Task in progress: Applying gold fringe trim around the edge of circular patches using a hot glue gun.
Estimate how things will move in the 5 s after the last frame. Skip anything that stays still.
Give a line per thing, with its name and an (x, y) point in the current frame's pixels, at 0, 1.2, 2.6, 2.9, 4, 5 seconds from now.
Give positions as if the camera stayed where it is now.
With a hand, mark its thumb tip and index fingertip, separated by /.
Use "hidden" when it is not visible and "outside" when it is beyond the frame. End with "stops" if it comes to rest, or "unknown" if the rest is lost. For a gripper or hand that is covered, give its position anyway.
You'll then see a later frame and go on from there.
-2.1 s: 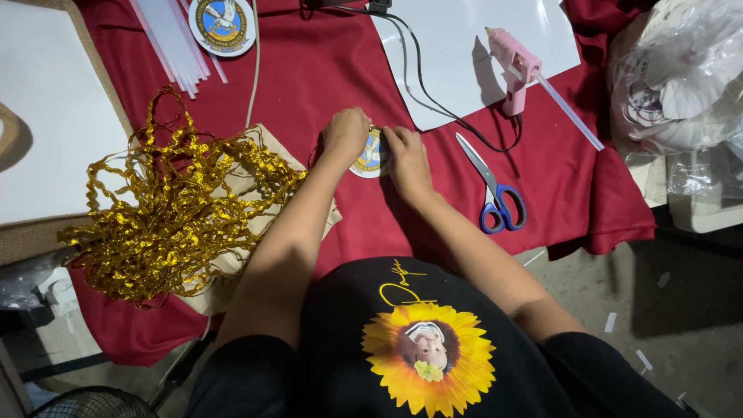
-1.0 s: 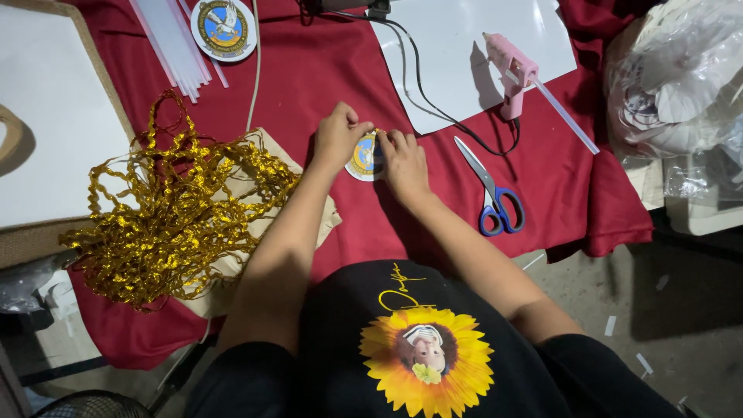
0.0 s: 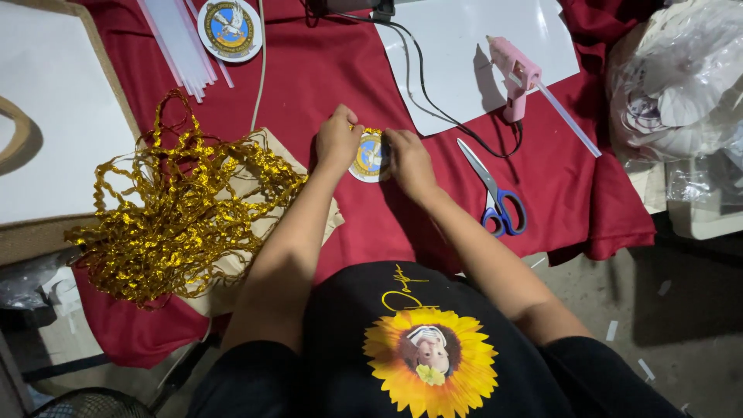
right hand: (393, 152)/(388, 128) (384, 157)/(379, 144) (384, 157)/(377, 142) (384, 160)/(378, 147) (408, 134)/(410, 140) (403, 129)/(409, 140)

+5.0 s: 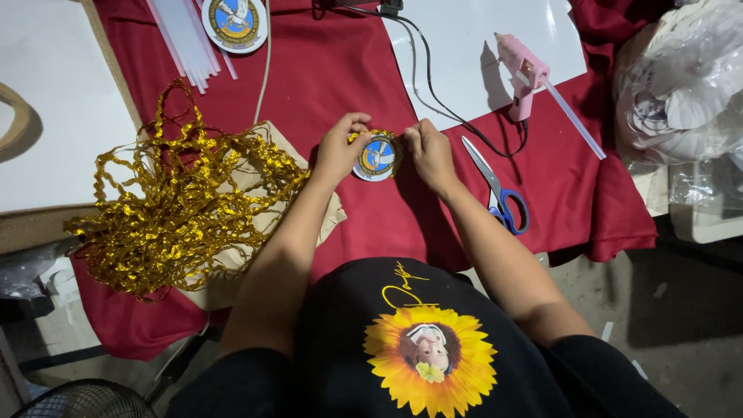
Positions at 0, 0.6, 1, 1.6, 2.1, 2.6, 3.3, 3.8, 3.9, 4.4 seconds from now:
round patch with dove emblem: (376, 157) (373, 161) (374, 166) (368, 175) (348, 167) (370, 153) (382, 153) (386, 153) (385, 153) (380, 136)
left hand: (368, 134)/(365, 118) (363, 139)/(363, 118) (369, 139)/(369, 118) (364, 150)/(365, 131) (344, 140)/(338, 126) (359, 137)/(354, 122) (368, 129)/(361, 110) (372, 128)/(367, 109) (370, 128)/(365, 109) (354, 121)/(351, 106)
right hand: (408, 126)/(414, 137) (403, 125)/(396, 125) (398, 133)/(395, 142) (407, 127)/(404, 133) (415, 141)/(413, 143) (494, 135)/(492, 146) (416, 114)/(409, 114) (413, 116)/(413, 120) (422, 109)/(422, 118) (446, 114)/(442, 122)

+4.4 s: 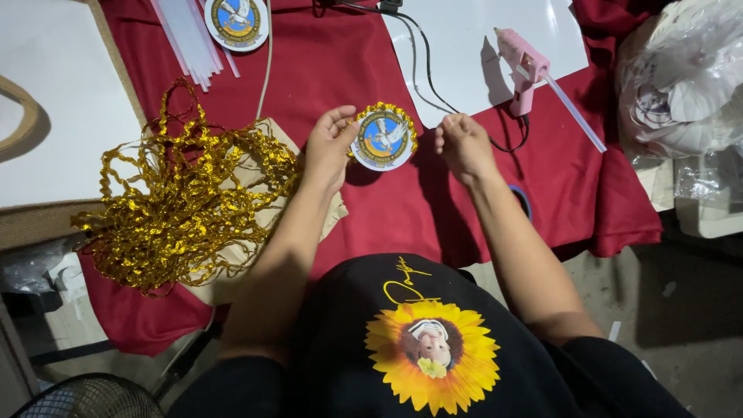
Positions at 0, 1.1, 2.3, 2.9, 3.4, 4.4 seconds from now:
round patch with dove emblem: (382, 138) (389, 135) (393, 149) (375, 156) (375, 166) (373, 170)
left hand: (357, 124)/(353, 109) (365, 131)/(362, 119) (336, 113)/(330, 109) (370, 129)/(373, 126) (369, 158)/(372, 145) (366, 159)/(371, 146)
right hand: (448, 116)/(444, 124) (418, 130)/(415, 138) (419, 139)/(417, 142) (413, 149)/(415, 151) (393, 151)/(379, 128) (396, 145)/(386, 123)

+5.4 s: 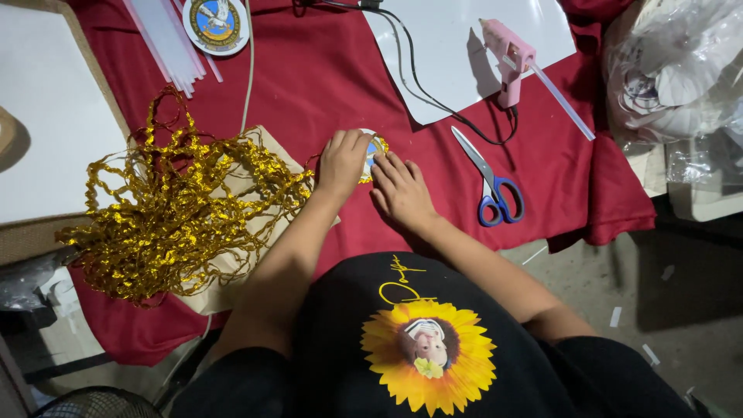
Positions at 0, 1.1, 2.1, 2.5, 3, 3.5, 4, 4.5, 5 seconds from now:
pink hot glue gun: (510, 55) (527, 33) (415, 104) (414, 103) (410, 103) (406, 101) (401, 98) (395, 95) (391, 94)
right hand: (376, 190)/(376, 164) (523, 51)/(532, 47) (420, 110)/(420, 108) (419, 108)/(420, 111) (414, 110)/(418, 107) (410, 108)/(416, 107) (406, 104)/(411, 101) (399, 101)/(405, 101) (394, 100)/(402, 96)

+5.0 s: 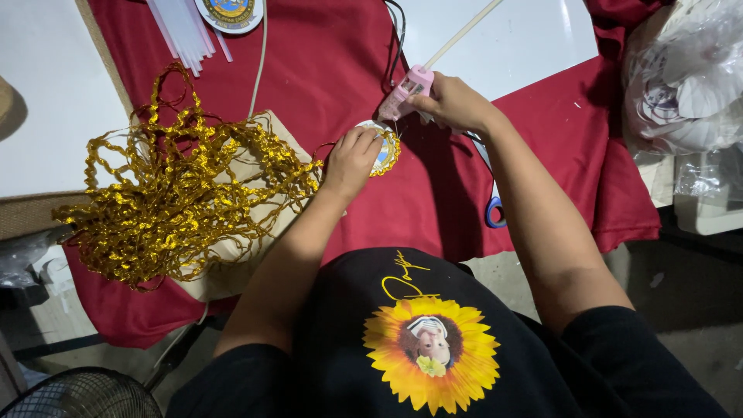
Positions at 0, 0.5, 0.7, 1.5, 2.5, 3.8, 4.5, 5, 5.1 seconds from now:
pink hot glue gun: (410, 93) (409, 92) (412, 94) (423, 98) (533, 63) stops
left hand: (375, 151)/(380, 138) (374, 151)/(380, 138) (374, 151)/(379, 138) (374, 150)/(380, 136) (379, 128)/(375, 128) (380, 118)/(371, 118) (369, 115)/(367, 114) stops
right hand: (410, 98)/(419, 94) (410, 97)/(417, 94) (415, 100)/(420, 99) (426, 104)/(429, 104) (521, 84)/(524, 83) (396, 154)/(391, 126) stops

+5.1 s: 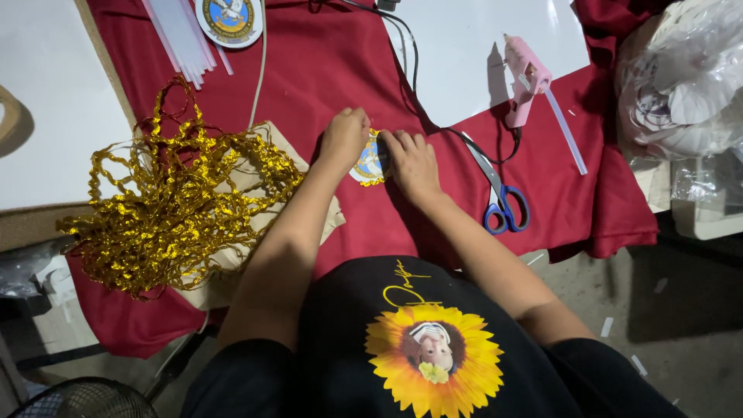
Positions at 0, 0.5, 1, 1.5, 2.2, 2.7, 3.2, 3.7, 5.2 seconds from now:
round patch with dove emblem: (370, 158) (370, 160) (372, 160) (372, 160) (372, 159) (373, 156) (371, 159) (371, 159) (393, 163)
left hand: (365, 127)/(363, 124) (364, 124)/(363, 123) (363, 128)/(363, 123) (364, 129)/(362, 126) (365, 129)/(359, 124) (358, 127)/(356, 125) (365, 131)/(357, 124) (363, 130)/(358, 126) (384, 138)/(383, 126)
right hand: (397, 160)/(385, 132) (397, 161)/(383, 134) (396, 160)/(379, 131) (397, 157)/(378, 133) (392, 157)/(374, 132) (398, 142)/(406, 141) (385, 169)/(386, 156) (388, 159)/(384, 148) (427, 126)/(419, 131)

